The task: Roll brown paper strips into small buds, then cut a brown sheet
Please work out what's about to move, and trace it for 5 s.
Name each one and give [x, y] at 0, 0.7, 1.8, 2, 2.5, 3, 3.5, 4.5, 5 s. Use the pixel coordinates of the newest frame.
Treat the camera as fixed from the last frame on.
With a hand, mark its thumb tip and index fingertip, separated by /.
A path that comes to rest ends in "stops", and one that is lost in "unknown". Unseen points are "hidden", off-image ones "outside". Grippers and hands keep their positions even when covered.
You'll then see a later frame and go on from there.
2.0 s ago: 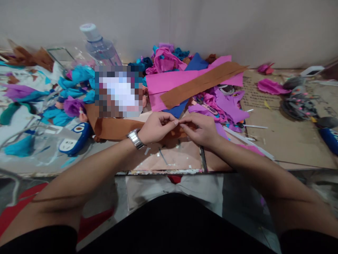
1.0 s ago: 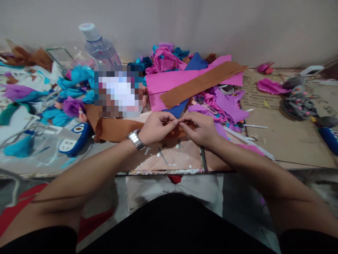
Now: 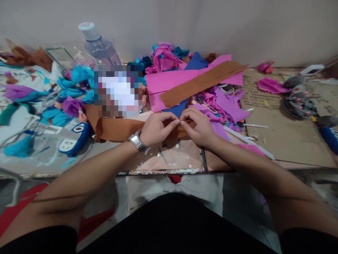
left hand: [180, 122]/[180, 124] [180, 122]/[180, 123] [180, 122]/[180, 122] [179, 122]/[179, 122] [179, 122]/[180, 123] [175, 116]/[174, 119] [178, 122]/[178, 124] [175, 126]/[178, 128] [180, 122]/[176, 128]

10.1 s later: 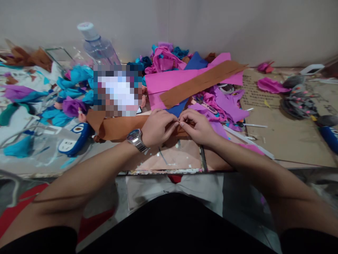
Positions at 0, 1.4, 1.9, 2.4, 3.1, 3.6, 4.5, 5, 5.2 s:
left hand: [179, 124]/[178, 124] [170, 115]/[172, 116] [175, 121]/[177, 122] [177, 125]/[178, 126] [175, 121]/[177, 122] [178, 123]/[174, 122] [178, 125]/[180, 125] stops

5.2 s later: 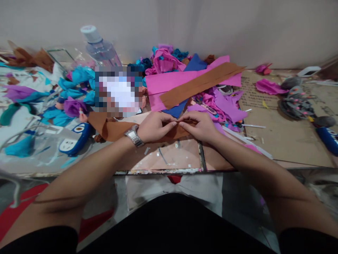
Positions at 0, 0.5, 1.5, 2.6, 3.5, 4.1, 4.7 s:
left hand: [177, 123]/[178, 126] [177, 127]/[177, 131] [165, 116]/[166, 115] [175, 127]/[179, 128] [170, 124]/[176, 126] [167, 123]/[175, 122] [177, 121]/[176, 125]

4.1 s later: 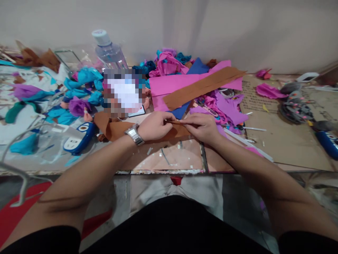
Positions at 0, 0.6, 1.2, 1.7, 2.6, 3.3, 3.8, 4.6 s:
left hand: [170, 124]/[178, 123] [180, 122]/[179, 126] [181, 123]/[179, 127] [181, 125]/[179, 127] [181, 125]/[180, 126] [180, 125]/[181, 125] [175, 118]/[174, 120] [177, 122]/[176, 119]
right hand: [185, 123]/[178, 123] [182, 124]/[180, 124] [183, 125]/[180, 125] [182, 125]/[182, 126] [183, 125]/[183, 126] [184, 124]/[184, 126] [192, 118]/[193, 119] [188, 121]/[188, 123]

